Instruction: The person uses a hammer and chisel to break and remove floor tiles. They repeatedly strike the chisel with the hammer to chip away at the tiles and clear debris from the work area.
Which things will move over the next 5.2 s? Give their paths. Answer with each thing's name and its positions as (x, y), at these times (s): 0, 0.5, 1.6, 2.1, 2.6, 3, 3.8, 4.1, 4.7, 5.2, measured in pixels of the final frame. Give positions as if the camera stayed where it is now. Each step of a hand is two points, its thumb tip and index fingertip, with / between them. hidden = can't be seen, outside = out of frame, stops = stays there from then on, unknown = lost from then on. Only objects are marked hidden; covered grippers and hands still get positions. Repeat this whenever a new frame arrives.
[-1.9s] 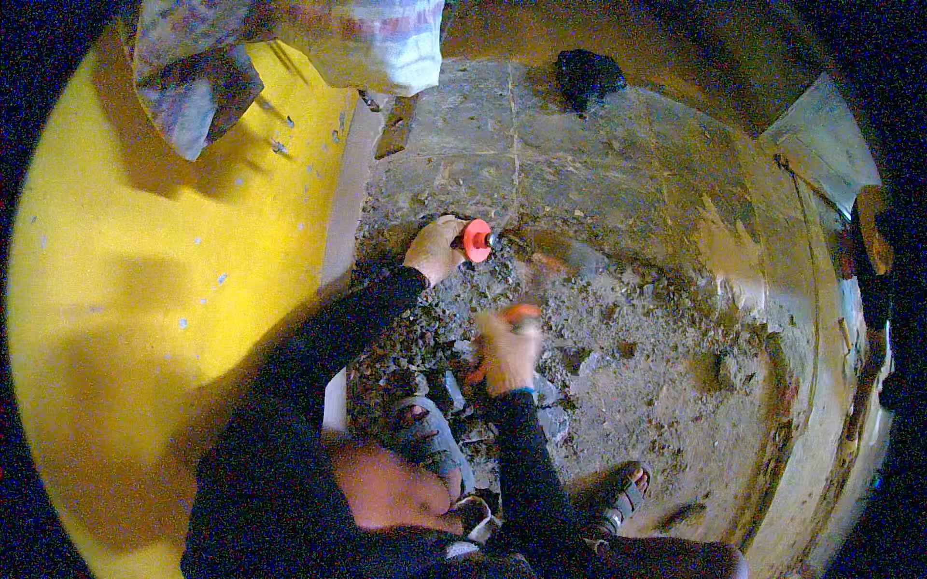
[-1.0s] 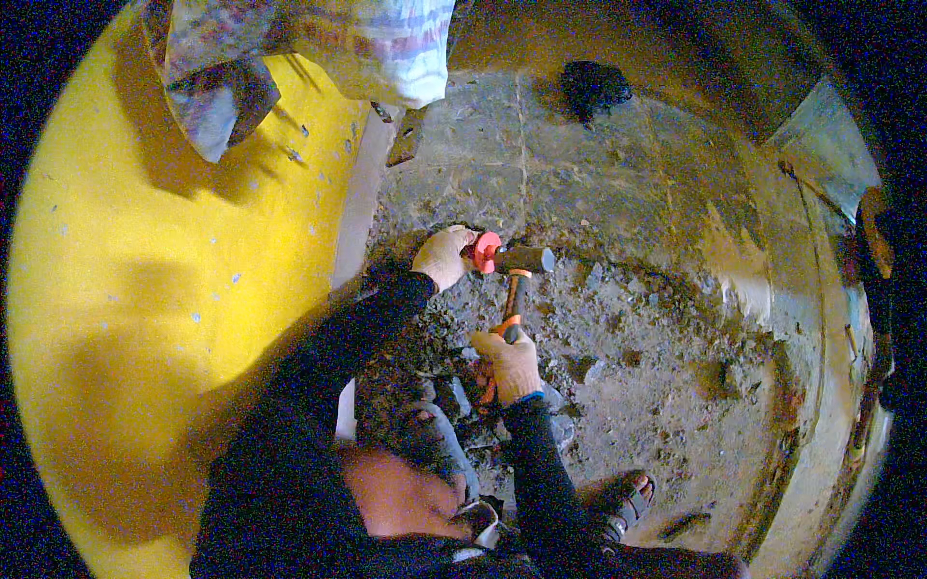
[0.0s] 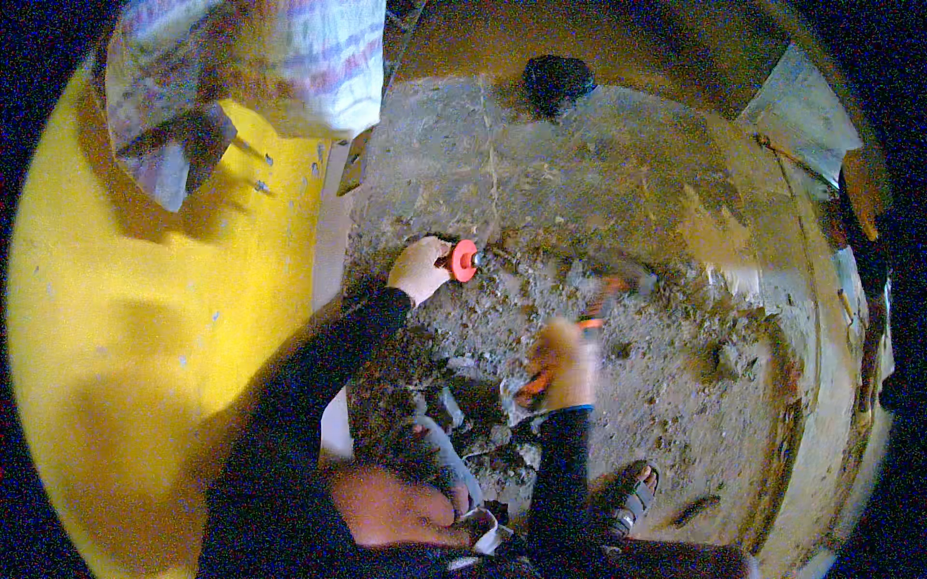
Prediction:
hammer with orange and black handle: (589, 321) (499, 331) (693, 336) (517, 328) (655, 329) (565, 318) (526, 338) (692, 346) (582, 346) (479, 323)
right hand: (554, 324)/(552, 338) (466, 347)/(471, 357) (677, 309)/(657, 323) (490, 337)/(491, 347) (623, 295)/(606, 298) (546, 316)/(533, 328) (511, 327)/(503, 345) (684, 307)/(660, 319) (584, 317)/(568, 334) (470, 316)/(461, 330)

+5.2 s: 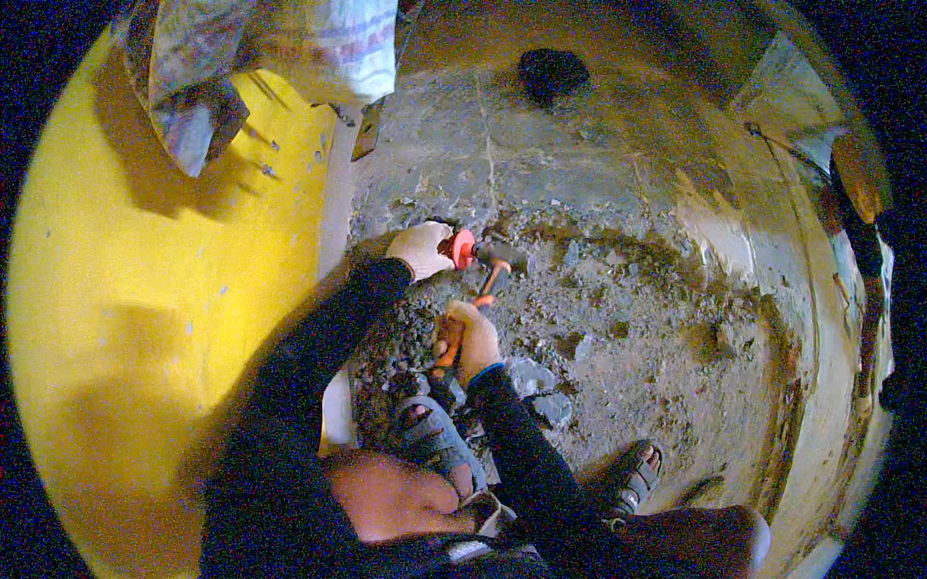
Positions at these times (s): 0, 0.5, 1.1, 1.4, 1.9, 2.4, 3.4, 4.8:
hammer with orange and black handle: (479, 303) (709, 345) (560, 318) (704, 333) (511, 318) (659, 324) (578, 330) (478, 312)
right hand: (471, 296)/(463, 309) (716, 314)/(696, 320) (554, 298)/(545, 319) (703, 295)/(684, 299) (501, 309)/(497, 328) (646, 279)/(626, 287) (593, 297)/(579, 312) (465, 301)/(465, 314)

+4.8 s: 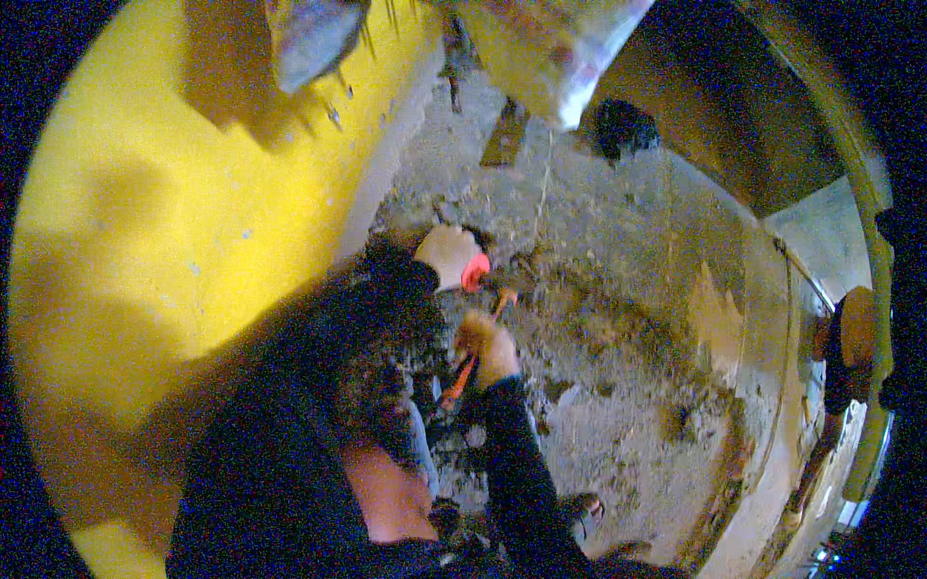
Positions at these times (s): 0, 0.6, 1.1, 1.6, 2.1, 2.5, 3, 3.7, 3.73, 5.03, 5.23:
hammer with orange and black handle: (484, 331) (566, 376) (566, 376) (556, 381) (556, 380) (557, 378) (558, 377) (554, 375) (555, 375) (562, 376) (569, 380)
chisel with red-orange hand guard: (474, 272) (469, 278) (478, 233) (416, 178) (402, 182) (401, 183) (428, 273) (483, 291) (484, 284) (494, 184) (514, 191)
large gray broken tile chunk: hidden (420, 243) (420, 243) (420, 243) (420, 243) (424, 252) (447, 302) (472, 354) stops
left hand: (468, 275)/(465, 264) (469, 289)/(468, 271) (491, 252)/(482, 232) (432, 195)/(424, 178) (424, 198)/(412, 187) (425, 205)/(414, 195) (441, 276)/(432, 265) (503, 308)/(496, 295) (504, 302)/(495, 289) (514, 204)/(507, 188) (525, 212)/(518, 188)
right hand: (475, 317)/(470, 329) (574, 344)/(564, 355) (572, 347)/(561, 357) (561, 350)/(550, 358) (562, 350)/(551, 360) (560, 349)/(550, 358) (561, 349)/(550, 356) (559, 346)/(548, 352) (559, 346)/(548, 353) (583, 354)/(567, 344) (583, 354)/(571, 355)

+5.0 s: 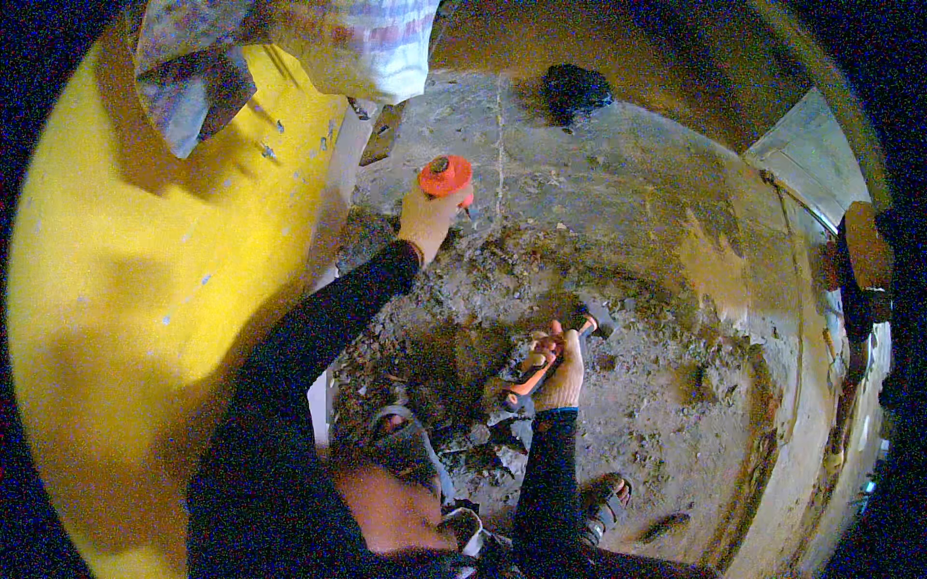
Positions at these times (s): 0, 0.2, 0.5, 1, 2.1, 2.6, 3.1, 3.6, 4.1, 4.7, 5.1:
hammer with orange and black handle: (558, 358) (565, 361) (598, 342) (578, 255) (535, 248) (746, 252) (563, 279) (727, 230) (599, 265) (538, 252) (665, 251)
chisel with red-orange hand guard: (445, 178) (467, 181) (480, 195) (500, 191) stops
left hand: (467, 193)/(459, 179) (483, 199)/(472, 176) (489, 205)/(486, 189) (504, 204)/(499, 187) (509, 207)/(504, 190) stops
right hand: (575, 331)/(557, 324) (575, 331)/(563, 335) (599, 311)/(591, 331) (545, 217)/(565, 226) (507, 259)/(529, 266) (662, 169)/(675, 191) (536, 273)/(550, 290) (637, 162)/(656, 180) (562, 248)/(579, 263) (508, 269)/(525, 274) (606, 224)/(627, 231)

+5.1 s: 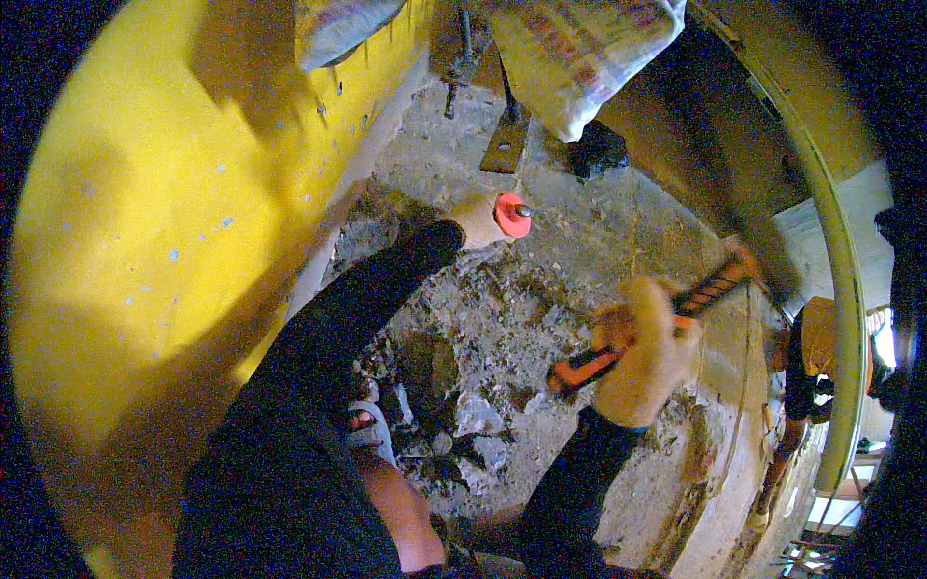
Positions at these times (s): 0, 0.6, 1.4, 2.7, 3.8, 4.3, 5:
hammer with orange and black handle: (674, 313) (534, 291) (531, 265) (496, 343) (589, 268) (501, 327) (652, 302)
chisel with red-orange hand guard: (511, 216) (502, 209) (499, 212) (486, 203) (491, 217) stops
left hand: (522, 233)/(517, 217) (510, 228)/(509, 210) (512, 230)/(518, 213) (494, 229)/(490, 205) (501, 240)/(501, 219) (495, 242)/(495, 223) (495, 242)/(491, 223)
right hand: (636, 281)/(646, 290) (511, 302)/(525, 312) (503, 274)/(524, 280) (475, 350)/(487, 356) (544, 258)/(561, 265) (484, 338)/(490, 346) (595, 275)/(604, 289)

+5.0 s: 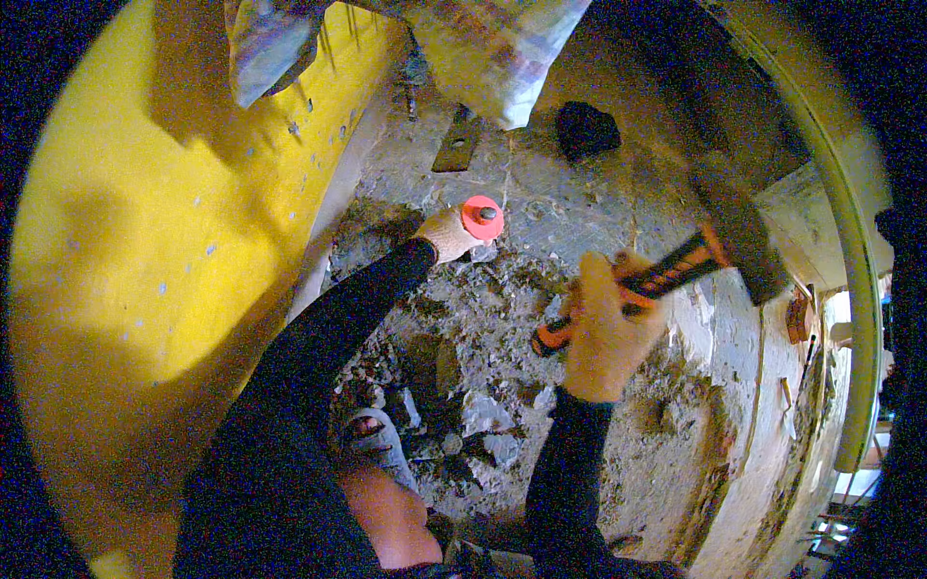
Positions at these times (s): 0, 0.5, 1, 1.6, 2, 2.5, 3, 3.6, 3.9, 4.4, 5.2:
hammer with orange and black handle: (647, 287) (502, 295) (595, 269) (562, 305) (600, 275) (534, 305) (619, 286) (520, 344) (524, 342) (520, 344) (521, 350)
chisel with red-orange hand guard: (481, 217) (481, 209) (482, 220) (484, 221) (485, 222) (484, 222) (485, 223) (482, 221) (494, 216) (463, 314) (473, 330)
left hand: (489, 237)/(484, 218) (487, 238)/(483, 225) (490, 234)/(489, 221) (493, 237)/(491, 221) (497, 237)/(493, 221) (495, 234)/(490, 220) (494, 234)/(488, 220) (492, 234)/(485, 221) (501, 227)/(493, 215) (474, 324)/(468, 304) (476, 333)/(478, 320)
right hand: (584, 264)/(596, 277) (478, 316)/(493, 325) (532, 253)/(550, 266) (524, 315)/(539, 322) (537, 260)/(551, 273) (503, 311)/(515, 324) (553, 263)/(556, 276) (505, 333)/(510, 347) stops

